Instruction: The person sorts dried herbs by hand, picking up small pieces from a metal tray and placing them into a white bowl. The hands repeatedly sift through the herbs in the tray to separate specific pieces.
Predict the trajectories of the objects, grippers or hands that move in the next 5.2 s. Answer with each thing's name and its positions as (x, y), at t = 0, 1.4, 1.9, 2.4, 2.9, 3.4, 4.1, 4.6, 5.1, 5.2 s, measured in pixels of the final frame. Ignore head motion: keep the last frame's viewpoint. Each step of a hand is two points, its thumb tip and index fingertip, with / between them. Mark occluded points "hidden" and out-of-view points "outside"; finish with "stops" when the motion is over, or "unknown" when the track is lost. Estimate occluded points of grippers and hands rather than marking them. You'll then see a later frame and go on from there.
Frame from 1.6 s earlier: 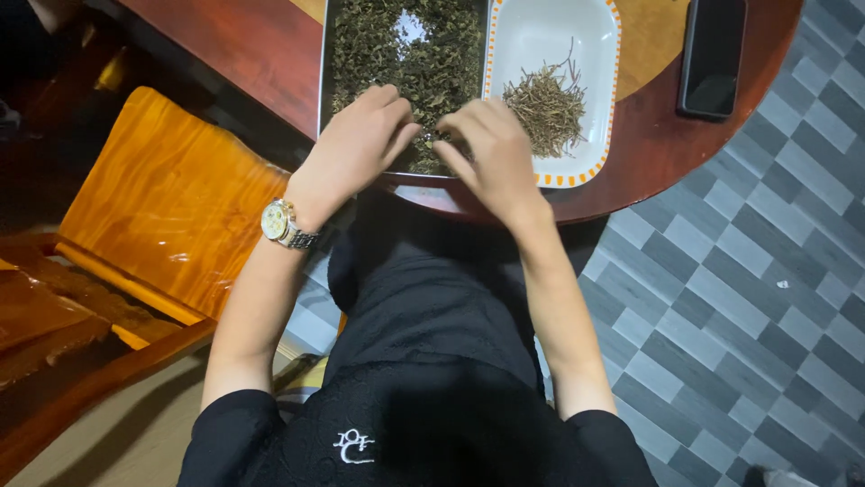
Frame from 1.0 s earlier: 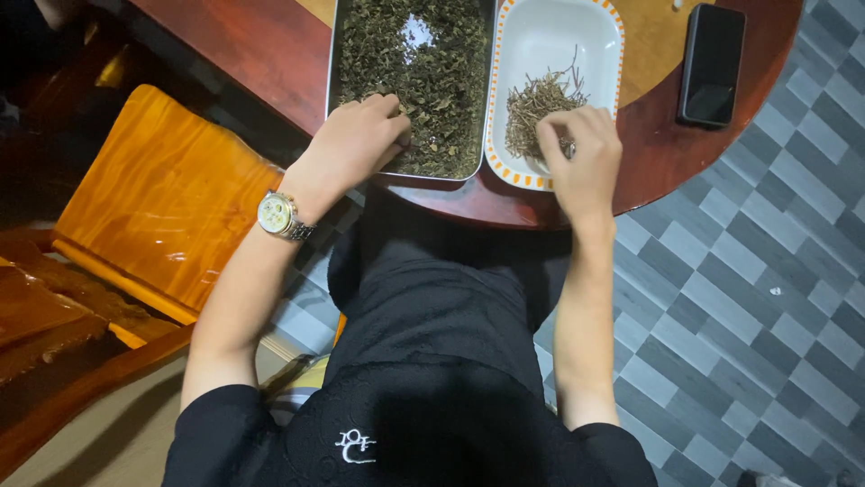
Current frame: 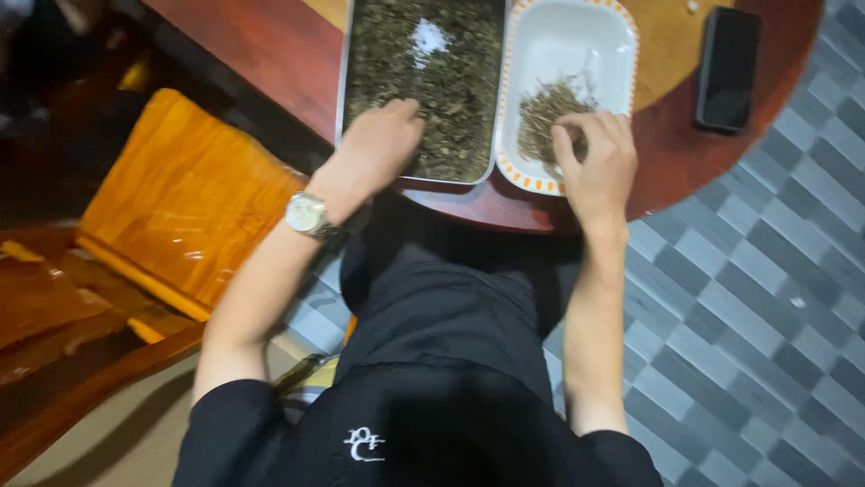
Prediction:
left hand: (409, 139)/(409, 139) (428, 146)/(431, 146) (416, 96)/(406, 105) (427, 89)/(421, 70) (388, 137)/(382, 131) (379, 128)/(391, 123) (426, 136)/(416, 131) (402, 144)/(405, 139) (406, 132)/(415, 126) (409, 131)/(415, 127)
right hand: (556, 128)/(559, 126) (436, 144)/(444, 144) (521, 130)/(522, 138) (563, 124)/(559, 133) (550, 124)/(555, 135) (550, 123)/(557, 135) (430, 132)/(444, 134) (513, 127)/(517, 134) (468, 129)/(479, 140) (466, 129)/(476, 140)

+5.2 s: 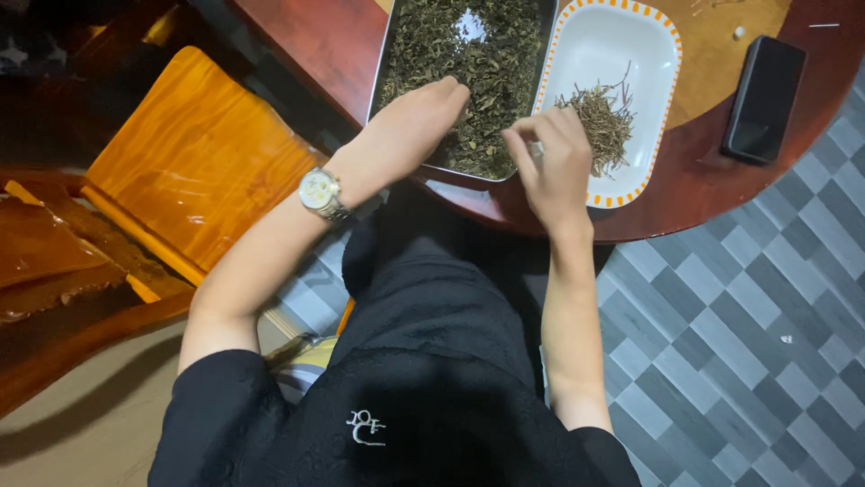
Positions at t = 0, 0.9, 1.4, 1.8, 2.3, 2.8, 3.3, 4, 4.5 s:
left hand: (446, 122)/(453, 119) (584, 148)/(578, 139) (449, 120)/(477, 70) (451, 63)/(487, 23) (421, 115)/(421, 90) (456, 64)/(464, 64) (456, 61)/(476, 55) (460, 112)/(454, 110) (461, 121)/(453, 121)
right hand: (507, 127)/(516, 140) (648, 141)/(644, 161) (601, 136)/(601, 150) (594, 137)/(595, 150) stops

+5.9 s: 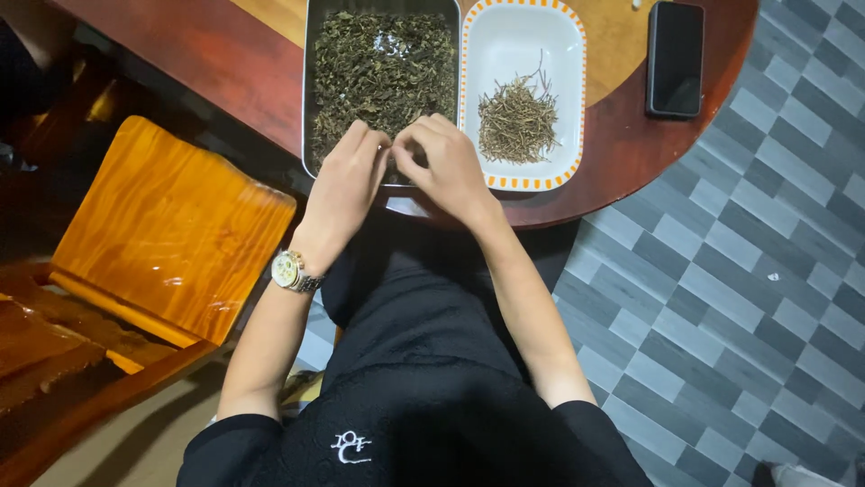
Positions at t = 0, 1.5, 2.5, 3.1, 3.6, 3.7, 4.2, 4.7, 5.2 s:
left hand: (385, 151)/(388, 147) (406, 110)/(399, 123) (345, 130)/(363, 120) (344, 129)/(362, 119) (391, 123)/(386, 126) (397, 124)/(391, 130) (398, 127)/(402, 130) (384, 131)/(391, 128) (377, 126)/(386, 126)
right hand: (391, 148)/(398, 151) (523, 132)/(520, 141) (498, 126)/(502, 136) stops

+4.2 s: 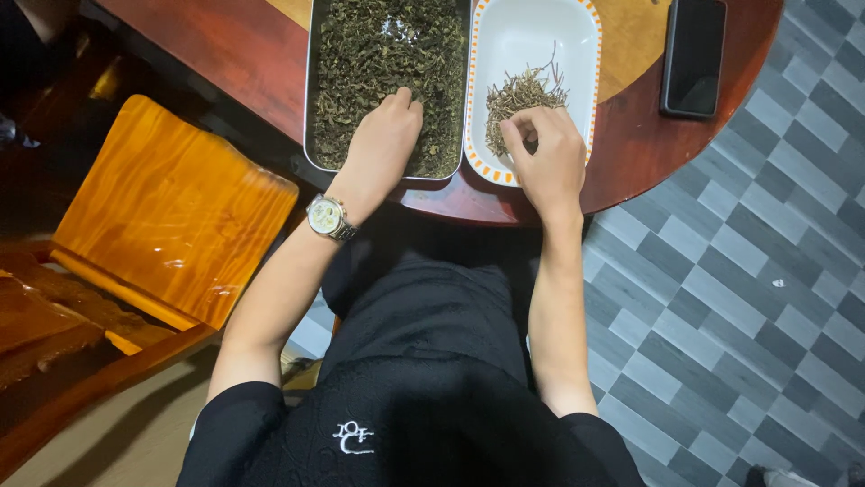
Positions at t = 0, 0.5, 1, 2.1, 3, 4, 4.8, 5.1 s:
left hand: (405, 120)/(409, 122) (391, 123)/(398, 120) (384, 117)/(393, 118) (504, 124)/(519, 111) (394, 121)/(404, 116) (356, 124)/(370, 114) (374, 128)/(386, 121) (375, 133)/(383, 120)
right hand: (502, 120)/(511, 130) (504, 122)/(511, 132) (506, 124)/(511, 136) (518, 118)/(517, 128) (521, 123)/(516, 119) (517, 115)/(517, 120) stops

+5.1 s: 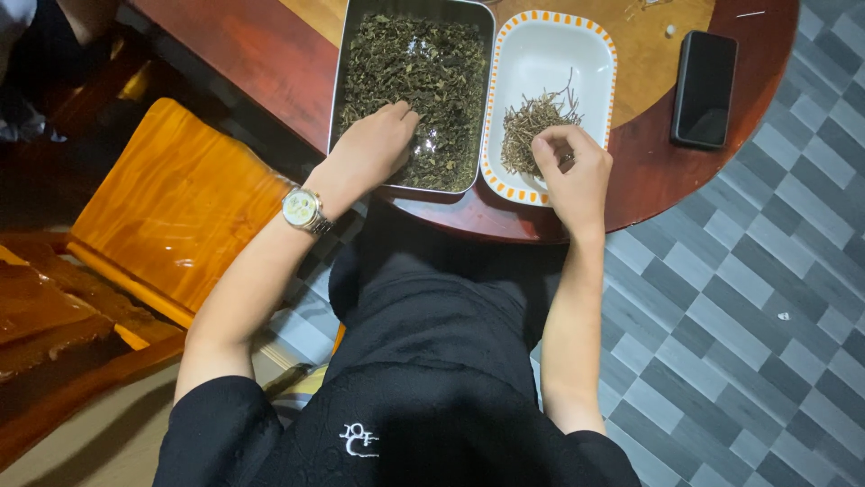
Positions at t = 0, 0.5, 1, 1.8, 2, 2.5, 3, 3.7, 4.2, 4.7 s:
left hand: (397, 146)/(405, 134) (441, 146)/(444, 136) (512, 152)/(518, 140) (429, 137)/(434, 128) (380, 130)/(377, 119) (381, 83)/(397, 78) (373, 87)/(392, 79) (421, 106)/(429, 109) (522, 151)/(524, 150) (396, 73)/(389, 54)
right hand: (537, 138)/(537, 141) (527, 151)/(531, 147) (539, 147)/(541, 147) (545, 146)/(548, 144) (543, 148)/(549, 147) (549, 148)/(550, 154) (549, 145)/(550, 153) (539, 148)/(542, 154) (539, 145)/(541, 150) (540, 150)/(540, 142)

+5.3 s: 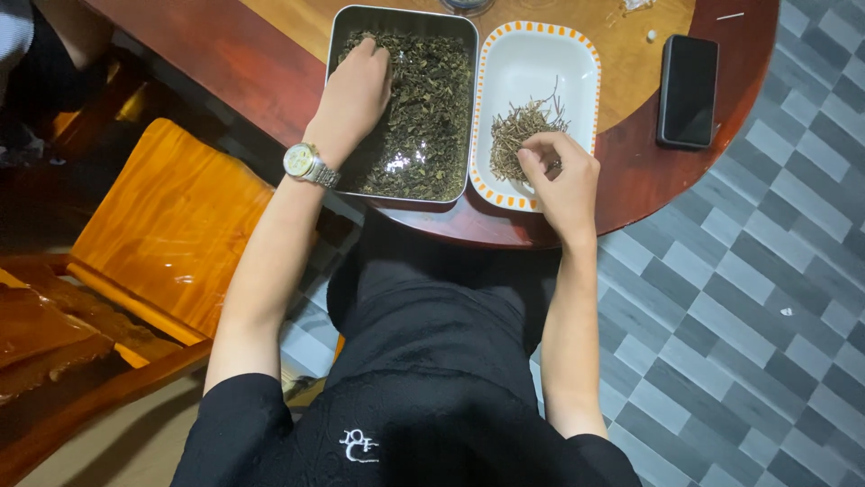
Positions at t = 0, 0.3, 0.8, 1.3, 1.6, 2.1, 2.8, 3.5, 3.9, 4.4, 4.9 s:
left hand: (389, 71)/(380, 78) (387, 81)/(384, 95) (397, 101)/(402, 100) (397, 109)/(403, 118) (440, 127)/(443, 130) (526, 156)/(528, 160) (523, 163)/(531, 153) (520, 157)/(531, 148) (514, 156)/(516, 148) (434, 114)/(433, 115) (351, 98)/(366, 95)

